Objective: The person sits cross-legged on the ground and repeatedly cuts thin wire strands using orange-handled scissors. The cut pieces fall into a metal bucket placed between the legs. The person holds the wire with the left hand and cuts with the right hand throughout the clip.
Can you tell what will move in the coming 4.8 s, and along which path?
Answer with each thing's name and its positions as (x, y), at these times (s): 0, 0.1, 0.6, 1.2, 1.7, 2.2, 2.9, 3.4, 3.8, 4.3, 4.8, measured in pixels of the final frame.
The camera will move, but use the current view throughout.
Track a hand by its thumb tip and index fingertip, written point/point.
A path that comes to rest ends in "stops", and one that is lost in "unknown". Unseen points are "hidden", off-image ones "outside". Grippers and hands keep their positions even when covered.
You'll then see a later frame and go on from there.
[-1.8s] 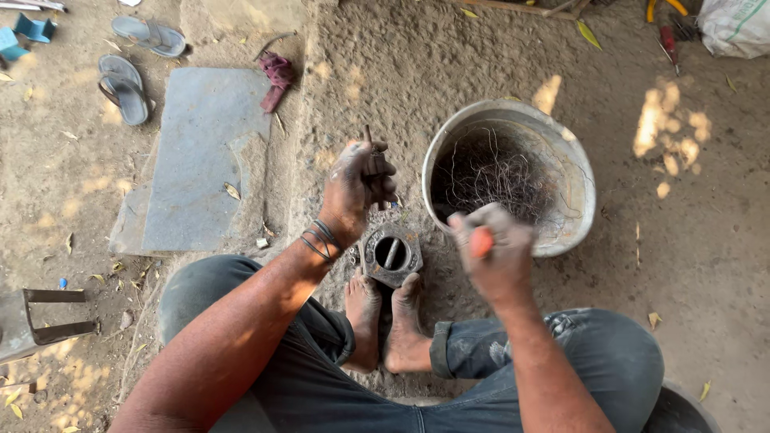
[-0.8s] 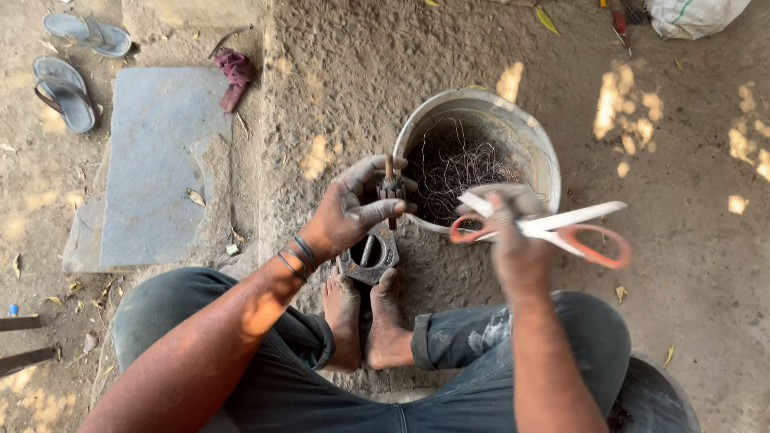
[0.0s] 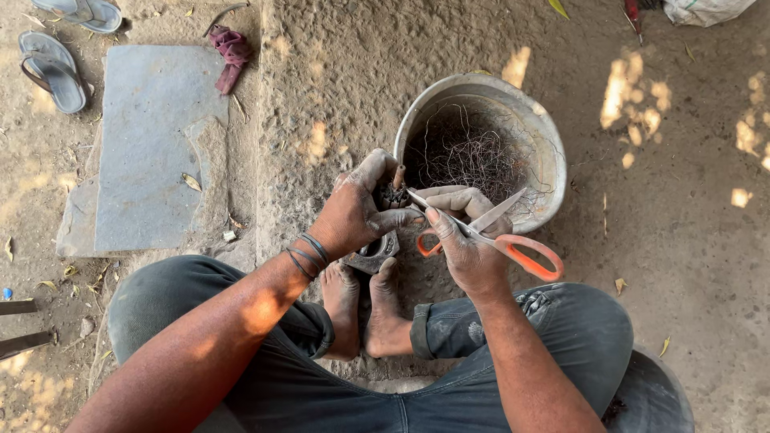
orange-handled scissors: (476, 233) (478, 226) (488, 216) (481, 211) (478, 210) (474, 211) (457, 196) (418, 201) (413, 201) (457, 197) (502, 219)
small motor rotor with shaft: (393, 196) (396, 196) (401, 201) (401, 204) (400, 209) (400, 207) (394, 204) (378, 181) (377, 179) (395, 173) (393, 188)
left hand: (415, 219)/(394, 180) (417, 221)/(396, 183) (420, 226)/(400, 192) (420, 231)/(423, 186) (413, 199)/(427, 185) (409, 192)/(422, 182) (403, 180)/(421, 179) (370, 154)/(391, 155) (372, 155)/(387, 155) (403, 185)/(402, 141) (414, 202)/(403, 167)
right hand: (431, 210)/(432, 205) (437, 205)/(438, 202) (449, 201)/(446, 196) (450, 201)/(446, 195) (460, 186)/(443, 192) (466, 183)/(447, 198) (423, 193)/(416, 195) (391, 219)/(397, 217) (392, 221)/(401, 222) (427, 199)/(428, 204) (445, 198)/(436, 190)

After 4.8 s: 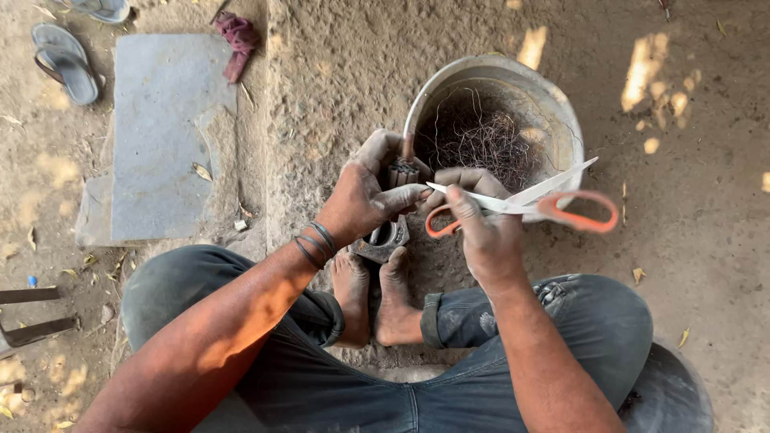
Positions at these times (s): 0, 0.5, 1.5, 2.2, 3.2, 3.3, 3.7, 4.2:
orange-handled scissors: (515, 207) (501, 215) (498, 225) (509, 222) (458, 218) (459, 226) (442, 220) (473, 230)
small motor rotor with shaft: (402, 176) (414, 181) (420, 183) (412, 168) (403, 176) (406, 178) (386, 170) (383, 149)
left hand: (423, 190)/(412, 154) (423, 200)/(427, 156) (421, 199)/(432, 154) (413, 177)/(411, 150) (430, 179)/(425, 165) (431, 182)/(425, 167) (399, 137)/(407, 144) (412, 152)/(402, 127)
right hand: (456, 186)/(447, 178) (455, 192)/(450, 186) (458, 191)/(457, 175) (458, 200)/(459, 202) (446, 186)/(461, 158) (442, 191)/(453, 161) (430, 196)/(439, 200) (457, 193)/(464, 201)

